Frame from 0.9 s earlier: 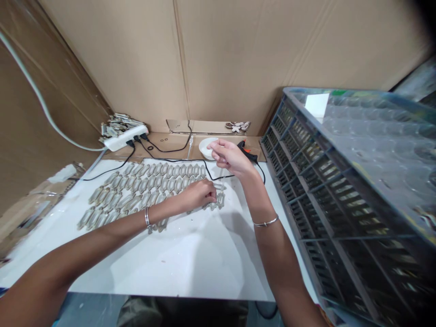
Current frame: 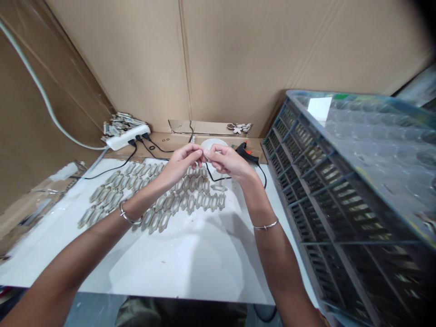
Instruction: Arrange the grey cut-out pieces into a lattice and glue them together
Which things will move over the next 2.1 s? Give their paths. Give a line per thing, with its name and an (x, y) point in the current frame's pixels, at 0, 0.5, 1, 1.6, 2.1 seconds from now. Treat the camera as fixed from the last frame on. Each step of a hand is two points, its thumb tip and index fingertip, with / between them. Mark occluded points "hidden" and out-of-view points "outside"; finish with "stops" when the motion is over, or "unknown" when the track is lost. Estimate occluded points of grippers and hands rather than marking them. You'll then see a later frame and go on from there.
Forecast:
small grey cut-out piece: (203, 154) (204, 162) (208, 183) (219, 189) (223, 191)
small bunch of grey cut-out pieces: (210, 156) (212, 162) (216, 152) (219, 150) (224, 148)
left hand: (204, 152)/(206, 153) (207, 160)/(205, 161) (211, 182)/(209, 181) (218, 191)/(219, 190) (223, 193)/(223, 194)
right hand: (205, 150)/(214, 160) (199, 160)/(213, 168) (212, 146)/(221, 159) (214, 144)/(224, 156) (218, 142)/(228, 156)

